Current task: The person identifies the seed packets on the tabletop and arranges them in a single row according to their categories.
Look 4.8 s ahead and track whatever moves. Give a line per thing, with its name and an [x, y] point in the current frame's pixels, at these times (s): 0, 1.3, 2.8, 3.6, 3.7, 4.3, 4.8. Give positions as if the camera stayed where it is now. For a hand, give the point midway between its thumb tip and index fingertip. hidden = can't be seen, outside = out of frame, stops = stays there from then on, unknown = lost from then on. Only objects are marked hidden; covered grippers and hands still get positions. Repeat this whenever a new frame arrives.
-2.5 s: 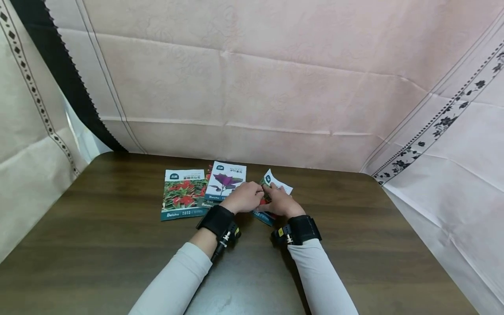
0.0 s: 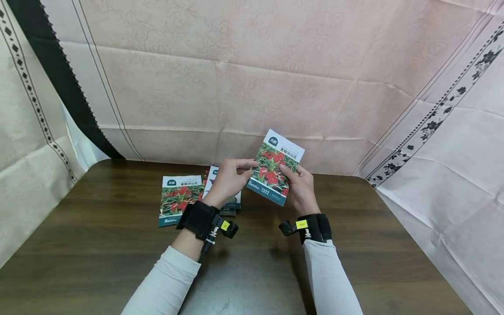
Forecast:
red balsam flower seed packet: [276, 167] [257, 169] [230, 240] [227, 261] [227, 263] [232, 270] [238, 269]
left hand: [255, 167] [201, 202] [196, 189] [207, 209] [209, 211] [217, 218] [221, 218]
right hand: [282, 162] [265, 162] [238, 220] [257, 207] [265, 203] [253, 216] [256, 220]

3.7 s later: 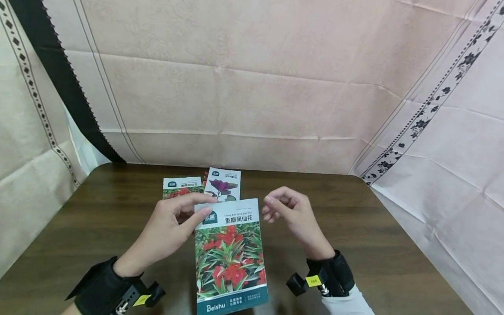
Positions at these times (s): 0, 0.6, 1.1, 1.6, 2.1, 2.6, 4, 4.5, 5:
red balsam flower seed packet: [230, 255] [234, 263] [240, 262] [256, 268] [256, 273] [254, 276] [252, 277] [252, 273] [252, 273]
left hand: [212, 207] [219, 214] [222, 215] [230, 226] [232, 235] [232, 242] [234, 256] [241, 276] [237, 277]
right hand: [264, 199] [253, 212] [256, 216] [264, 225] [264, 233] [262, 236] [260, 242] [260, 238] [258, 232]

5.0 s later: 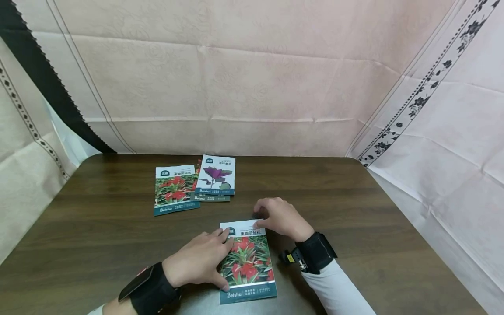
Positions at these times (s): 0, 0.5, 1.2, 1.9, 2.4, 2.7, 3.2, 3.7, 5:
left hand: [231, 265] [231, 264] [231, 256] [189, 215] [188, 217] [188, 218] [191, 202] [211, 168] [207, 171]
right hand: [251, 220] [250, 245] [244, 258] [244, 256] [234, 204] [233, 161] [231, 172] [230, 175] [225, 176]

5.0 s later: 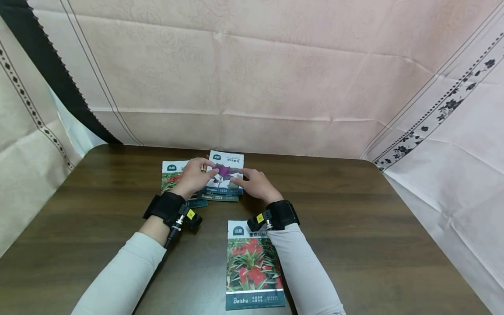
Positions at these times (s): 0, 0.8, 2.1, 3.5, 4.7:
purple perilla leaf seed packet: [225, 172] [228, 173] [228, 180] [221, 203] [205, 241]
left hand: [214, 169] [217, 168] [214, 173] [203, 199] [187, 196]
right hand: [232, 175] [233, 175] [253, 153] [255, 191] [229, 223]

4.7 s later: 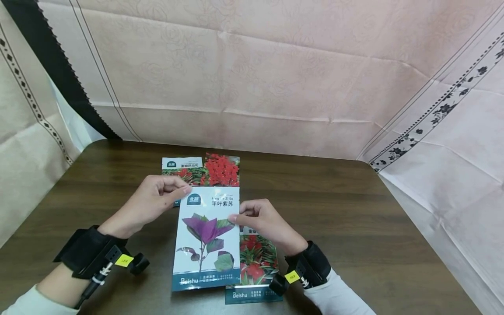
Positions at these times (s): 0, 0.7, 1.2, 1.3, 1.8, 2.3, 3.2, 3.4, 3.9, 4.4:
purple perilla leaf seed packet: [207, 236] [209, 252] [214, 257] [214, 258] [210, 255] [211, 259] stops
left hand: [190, 192] [200, 207] [198, 214] [198, 215] [195, 213] [195, 220] [194, 223] [193, 222] [197, 224] [198, 243]
right hand: [231, 219] [236, 208] [234, 213] [233, 214] [233, 213] [233, 219] [233, 225] [232, 227] stops

